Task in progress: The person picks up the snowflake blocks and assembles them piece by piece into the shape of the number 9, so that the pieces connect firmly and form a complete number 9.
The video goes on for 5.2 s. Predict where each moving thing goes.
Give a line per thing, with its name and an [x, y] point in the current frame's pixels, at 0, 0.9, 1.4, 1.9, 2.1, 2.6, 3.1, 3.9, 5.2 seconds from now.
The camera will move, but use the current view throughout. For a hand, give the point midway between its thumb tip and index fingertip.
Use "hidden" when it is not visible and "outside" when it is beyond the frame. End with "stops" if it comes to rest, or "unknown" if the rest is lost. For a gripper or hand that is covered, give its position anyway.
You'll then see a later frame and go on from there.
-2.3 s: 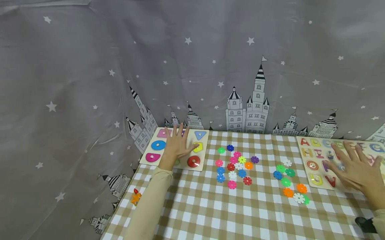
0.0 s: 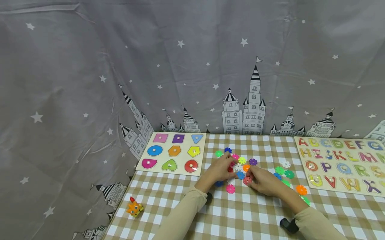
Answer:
red snowflake block: [230, 169] [231, 171] [233, 165] [236, 158] [237, 159] [238, 159] [238, 159] [238, 158] [225, 154]
red snowflake block: [247, 181] [251, 168] [252, 161] [250, 158] [248, 158] [245, 159] [244, 160] [243, 160] [233, 155]
left hand: [231, 170] [224, 172] [229, 168] [230, 158] [231, 159] [232, 158] [233, 160] [233, 158] [224, 154]
right hand: [240, 179] [240, 169] [241, 161] [240, 158] [239, 158] [237, 159] [238, 160] [238, 158] [241, 170]

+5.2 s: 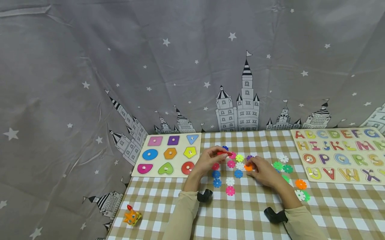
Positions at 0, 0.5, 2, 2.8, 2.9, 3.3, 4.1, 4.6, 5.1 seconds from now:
red snowflake block: [229, 154] [229, 154] [234, 156] [235, 158] [234, 157] [236, 159] [234, 157] [228, 155] [226, 156]
orange snowflake block: [248, 167] [248, 170] [243, 157] [243, 157] [244, 157] [242, 159] [241, 157] [235, 156] [234, 157]
left hand: [220, 153] [220, 153] [227, 156] [228, 157] [228, 157] [227, 158] [227, 157] [222, 155] [224, 152]
right hand: [239, 168] [239, 170] [233, 156] [233, 155] [233, 156] [231, 158] [234, 154] [235, 154] [231, 164]

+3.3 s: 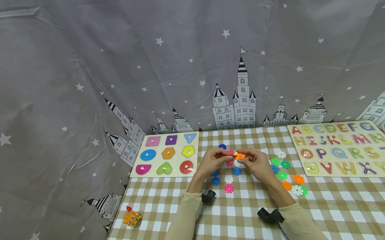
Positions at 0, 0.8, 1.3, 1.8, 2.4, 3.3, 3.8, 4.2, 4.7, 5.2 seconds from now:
red snowflake block: [233, 157] [232, 155] [226, 153] [224, 153] [223, 154] [221, 154] [220, 154] [220, 154] [223, 156] [224, 157]
orange snowflake block: [240, 157] [239, 155] [233, 153] [231, 155] [230, 154] [228, 153] [226, 153] [227, 154] [229, 155] [230, 157]
blue snowflake block: [236, 171] [236, 171] [236, 171] [236, 171] [236, 171] [234, 168] [237, 171] [238, 162] [238, 157] [237, 157]
left hand: [225, 156] [225, 155] [220, 153] [221, 150] [222, 152] [221, 152] [219, 152] [220, 153] [222, 155] [224, 156]
right hand: [229, 155] [231, 152] [233, 152] [229, 161] [229, 169] [231, 169] [227, 172] [232, 162] [231, 156] [231, 157]

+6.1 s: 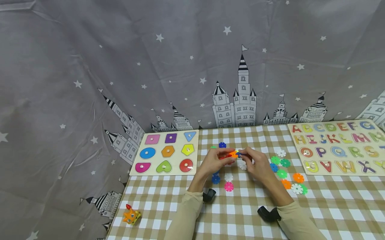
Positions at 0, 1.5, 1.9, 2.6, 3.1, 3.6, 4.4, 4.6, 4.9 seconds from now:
red snowflake block: [221, 157] [216, 165] [216, 165] [217, 164] [217, 165] hidden hidden hidden hidden
red snowflake block: [227, 155] [214, 155] [215, 155] [215, 154] [215, 155] hidden hidden hidden hidden
orange snowflake block: [233, 155] [222, 153] [223, 153] [222, 154] [223, 154] stops
blue snowflake block: [239, 155] [230, 151] [229, 151] [229, 150] [230, 152] [231, 154] stops
white snowflake block: [242, 165] [242, 165] [245, 165] [244, 160] [242, 153] stops
left hand: [228, 155] [221, 153] [220, 153] [220, 152] [220, 154] stops
right hand: [232, 154] [234, 164] [235, 165] [234, 156] [234, 152] [233, 151] stops

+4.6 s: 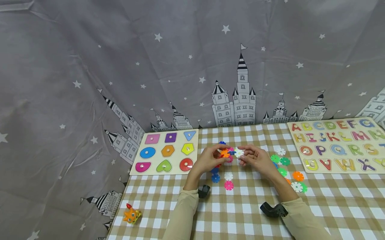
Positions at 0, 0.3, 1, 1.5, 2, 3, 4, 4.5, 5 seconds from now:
red snowflake block: hidden hidden hidden [209, 163] [206, 164] [204, 165] [207, 168] [209, 169] [213, 172]
red snowflake block: hidden hidden hidden hidden hidden hidden hidden [210, 155] [214, 167]
orange snowflake block: [225, 153] [225, 154] [224, 155] [211, 151] [209, 152] [207, 152] [211, 155] [213, 156] [217, 157]
blue snowflake block: [232, 153] [232, 153] [231, 154] [217, 148] [215, 150] [214, 150] [218, 152] [220, 153] [223, 155]
white snowflake block: [239, 153] [239, 153] [237, 154] [223, 147] [222, 149] [221, 150] [225, 151] [227, 153] [228, 154]
pink snowflake block: [229, 185] [229, 185] [229, 185] [229, 185] [229, 185] [229, 179] [238, 155] [238, 153] [235, 156]
left hand: [223, 153] [222, 154] [223, 155] [212, 149] [211, 149] [211, 149] [216, 153] [219, 153] [221, 155]
right hand: [232, 152] [231, 152] [229, 153] [223, 165] [218, 180] [222, 179] [233, 154] [233, 152] [230, 155]

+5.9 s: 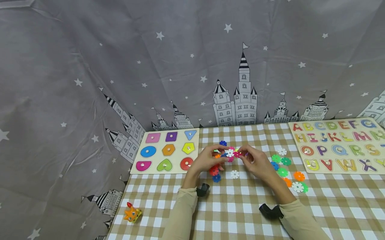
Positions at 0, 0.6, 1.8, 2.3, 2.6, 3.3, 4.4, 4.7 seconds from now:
orange snowflake block: [218, 156] [218, 156] [216, 163] [216, 163] [215, 163] [215, 164] hidden hidden
pink snowflake block: [236, 154] [236, 155] [229, 151] stops
white snowflake block: [235, 174] [235, 174] [235, 174] [236, 173] [237, 166] [241, 152] stops
right hand: [232, 155] [231, 155] [227, 174] [227, 174] [229, 166] [233, 151] stops

